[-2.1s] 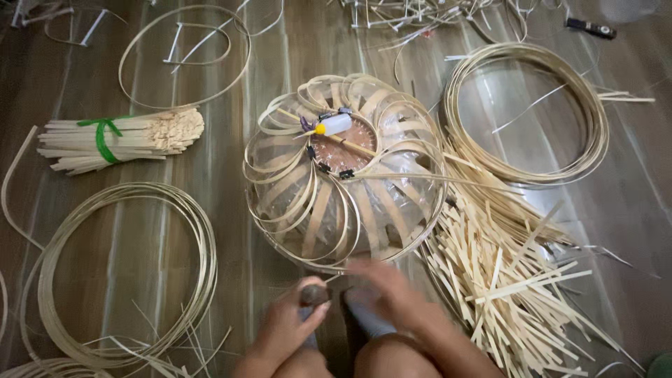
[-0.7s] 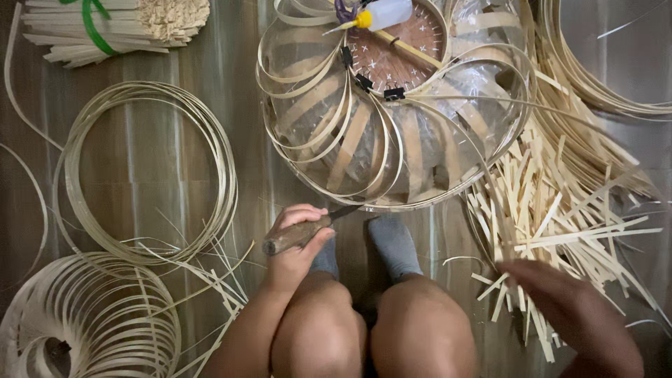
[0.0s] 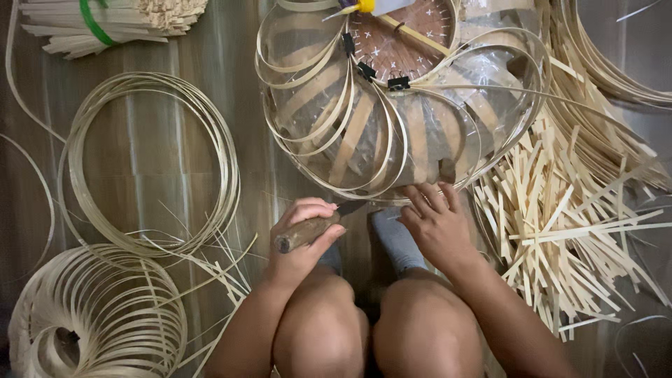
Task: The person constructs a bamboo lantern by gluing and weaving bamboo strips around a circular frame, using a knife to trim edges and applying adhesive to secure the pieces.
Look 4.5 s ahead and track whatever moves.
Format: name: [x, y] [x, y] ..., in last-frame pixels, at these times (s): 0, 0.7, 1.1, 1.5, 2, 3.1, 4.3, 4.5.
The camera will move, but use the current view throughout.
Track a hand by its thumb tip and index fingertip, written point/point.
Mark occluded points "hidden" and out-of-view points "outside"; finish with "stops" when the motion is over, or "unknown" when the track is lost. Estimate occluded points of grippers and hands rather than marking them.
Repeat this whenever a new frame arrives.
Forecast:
wooden-handled knife: [317, 226] [328, 215] [342, 215] [346, 187] [313, 232] [321, 233] [339, 226] [330, 224]
left hand: [343, 228]/[327, 212] [353, 221]/[341, 201] [369, 218]/[354, 195] [358, 215]/[348, 196] [340, 237]/[327, 217] [352, 235]/[337, 216] [364, 232]/[350, 208] [355, 230]/[341, 207]
right hand: [404, 221]/[409, 212] [402, 217]/[406, 207] [398, 216]/[407, 209] [397, 217]/[406, 210] [398, 215]/[406, 211] [394, 227]/[397, 216] [391, 222]/[398, 216] [391, 221]/[400, 218]

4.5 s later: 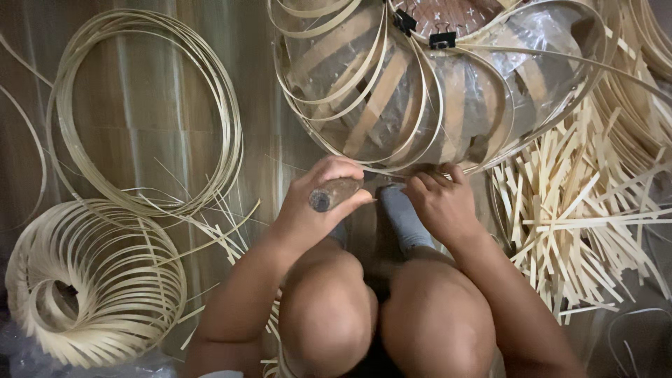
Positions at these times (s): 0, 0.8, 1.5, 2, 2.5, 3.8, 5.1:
wooden-handled knife: [342, 192] [355, 188] [395, 224] [369, 207] [379, 204] [374, 184] [505, 234]
round bamboo lantern frame: [437, 40] [437, 40] [437, 40] [437, 40] [437, 40] [437, 40] outside
left hand: [370, 200]/[357, 174] [382, 196]/[365, 168] [392, 220]/[401, 197] [401, 216]/[389, 191] [404, 214]/[393, 190] [397, 189]/[384, 168] [345, 130]/[348, 126]
right hand: [405, 191]/[415, 188] [411, 188]/[407, 177] [410, 191]/[400, 177] [569, 152]/[591, 132] [592, 143]/[658, 105] [438, 177]/[446, 173] [515, 168]/[502, 167]

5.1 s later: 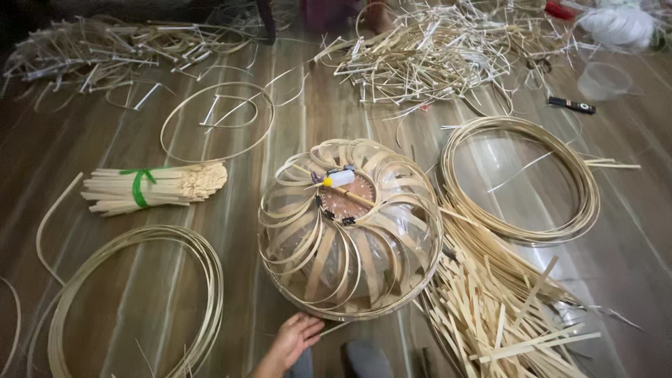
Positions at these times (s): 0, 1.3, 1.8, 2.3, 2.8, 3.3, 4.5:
round bamboo lantern frame: [350, 228] [340, 245] [340, 245] [340, 245] [340, 245] [340, 245] [334, 258]
left hand: [311, 313]/[314, 311] [240, 306]/[234, 296] [188, 322]/[148, 292] [210, 360]/[183, 336] [273, 349]/[270, 330] [291, 347]/[293, 329] [271, 356]/[257, 348]
right hand: [442, 333]/[436, 336] [428, 337]/[426, 331] [421, 315]/[420, 310] [455, 277]/[456, 267] [449, 323]/[454, 317] [457, 296]/[459, 296] [393, 283]/[393, 278]

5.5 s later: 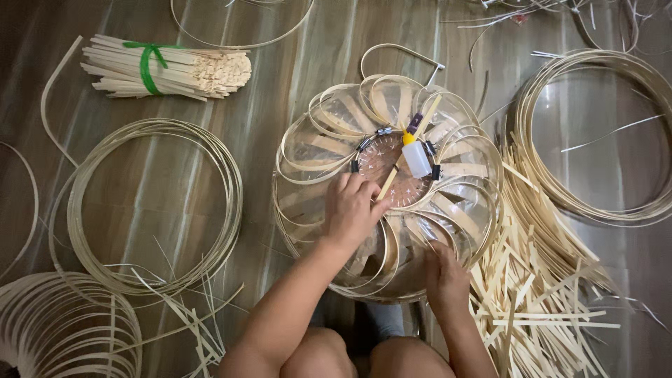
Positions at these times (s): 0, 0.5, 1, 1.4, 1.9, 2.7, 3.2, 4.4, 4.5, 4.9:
glue bottle with yellow cap: [415, 155] [415, 155] [415, 155] [415, 155] [415, 155] [415, 155] [415, 155] [406, 153] [407, 153] [436, 165]
left hand: [386, 201]/[376, 194] [376, 194]/[371, 174] [382, 247]/[394, 225] [383, 247]/[394, 222] [383, 246]/[394, 222] [383, 247]/[394, 221] [383, 245]/[394, 219] [386, 242]/[393, 216] stops
right hand: [429, 253]/[430, 245] [430, 253]/[433, 244] [412, 233]/[413, 224] [410, 230]/[408, 217] [414, 230]/[409, 220] [424, 231]/[421, 221] [411, 222]/[405, 212] [399, 168]/[418, 134] [396, 168]/[417, 138] [428, 176]/[440, 161]

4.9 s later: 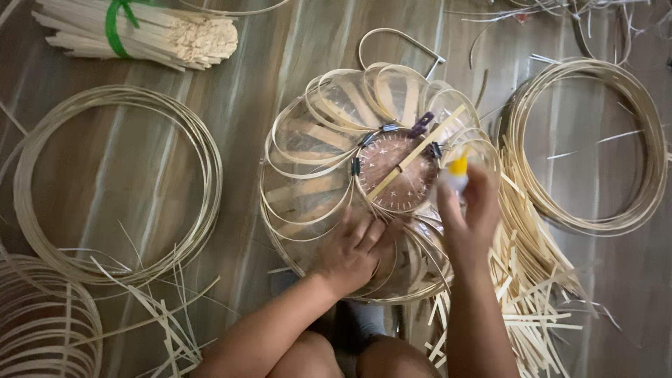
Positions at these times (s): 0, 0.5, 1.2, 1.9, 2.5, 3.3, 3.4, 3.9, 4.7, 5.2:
glue bottle with yellow cap: [454, 178] [428, 250] [420, 251] [425, 252] [427, 249] [429, 201] [407, 173] [398, 147] [390, 150] [390, 150]
black binder clip: [443, 178] [443, 178] [443, 178] [443, 178] [443, 178] [443, 178] [443, 177] [443, 173] [443, 167] [388, 189]
left hand: [383, 250]/[397, 222] [383, 249]/[397, 222] [387, 252]/[396, 229] [382, 248]/[397, 221] [382, 248]/[398, 221] [380, 244]/[397, 218] [381, 245]/[395, 217] [382, 241]/[396, 217] [377, 235]/[397, 210] [379, 235]/[393, 210]
right hand: [441, 188]/[455, 172] [424, 266]/[438, 237] [414, 257]/[427, 231] [417, 259]/[431, 234] [421, 259]/[435, 233] [419, 220]/[426, 185] [400, 189]/[408, 160] [387, 163]/[412, 133] [434, 168]/[454, 176] [396, 194]/[402, 190]

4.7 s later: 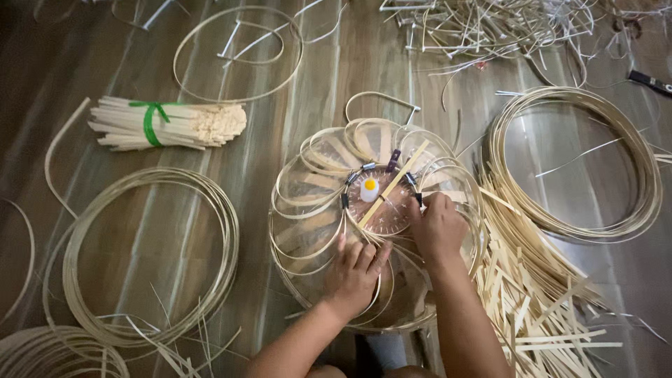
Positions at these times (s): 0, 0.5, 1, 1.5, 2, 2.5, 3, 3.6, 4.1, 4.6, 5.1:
wooden-handled knife: hidden hidden hidden outside outside outside [439, 377] [418, 361] [394, 355] [363, 347] [334, 334]
black binder clip: [419, 200] [375, 225] [371, 229] [381, 238] stops
left hand: [377, 269]/[387, 241] [378, 269]/[385, 243] [377, 272]/[387, 246] [376, 280]/[391, 258] [378, 285]/[403, 273] [380, 293]/[401, 268] [301, 307]/[306, 290] [292, 320]/[296, 306] [304, 322]/[309, 303] [367, 365]/[375, 337] [345, 349]/[347, 324]
right hand: [412, 202]/[430, 205] [382, 226]/[386, 223] [375, 230]/[376, 221] [490, 305]/[489, 295] [437, 354]/[427, 348] [441, 339]/[439, 333] outside [398, 370]/[409, 347] [371, 358]/[380, 339] [473, 346]/[477, 320] outside/[443, 368]

